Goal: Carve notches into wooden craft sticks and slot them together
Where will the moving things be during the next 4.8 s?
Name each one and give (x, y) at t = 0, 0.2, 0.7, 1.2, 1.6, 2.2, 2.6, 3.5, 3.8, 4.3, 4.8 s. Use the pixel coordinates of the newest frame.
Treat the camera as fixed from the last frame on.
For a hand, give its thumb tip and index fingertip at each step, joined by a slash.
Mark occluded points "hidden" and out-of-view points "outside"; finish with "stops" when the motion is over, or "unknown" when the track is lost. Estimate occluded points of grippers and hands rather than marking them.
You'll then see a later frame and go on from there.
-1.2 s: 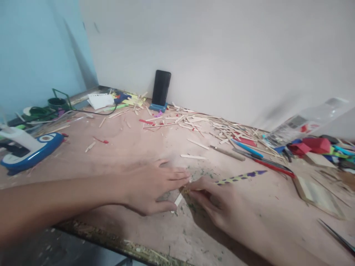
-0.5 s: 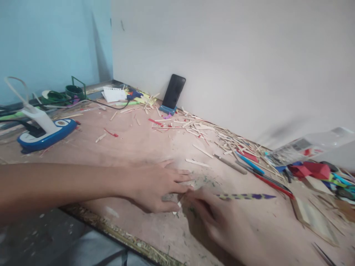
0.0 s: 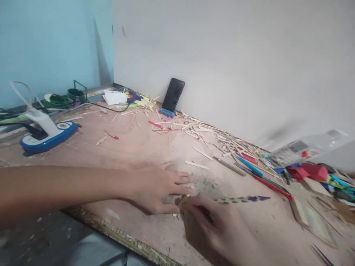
yellow-green pencil with purple spots: (227, 200) (229, 201) (228, 201) (226, 198) (222, 198) (228, 195) (235, 191) (239, 206) (231, 206) (232, 201) (233, 200)
flat wooden craft stick: (181, 202) (181, 203) (181, 203) (181, 203) (182, 203) (181, 197) (184, 195) (180, 191) stops
left hand: (179, 213)/(196, 193) (180, 213)/(196, 192) (180, 214)/(196, 193) (179, 215)/(196, 193) (179, 214)/(196, 194) (176, 204)/(171, 200) (177, 187)/(173, 192) (174, 193)/(170, 193) (175, 194)/(176, 195) (175, 193)/(177, 195) (172, 189)/(173, 196)
right hand: (195, 202)/(186, 209) (196, 202)/(188, 209) (196, 202)/(189, 211) (195, 201)/(185, 207) (192, 204)/(184, 210) (210, 182)/(219, 198) (238, 181)/(212, 168) (197, 191)/(194, 194) (193, 193)/(189, 194) (191, 193)/(190, 196) (191, 192)/(191, 196)

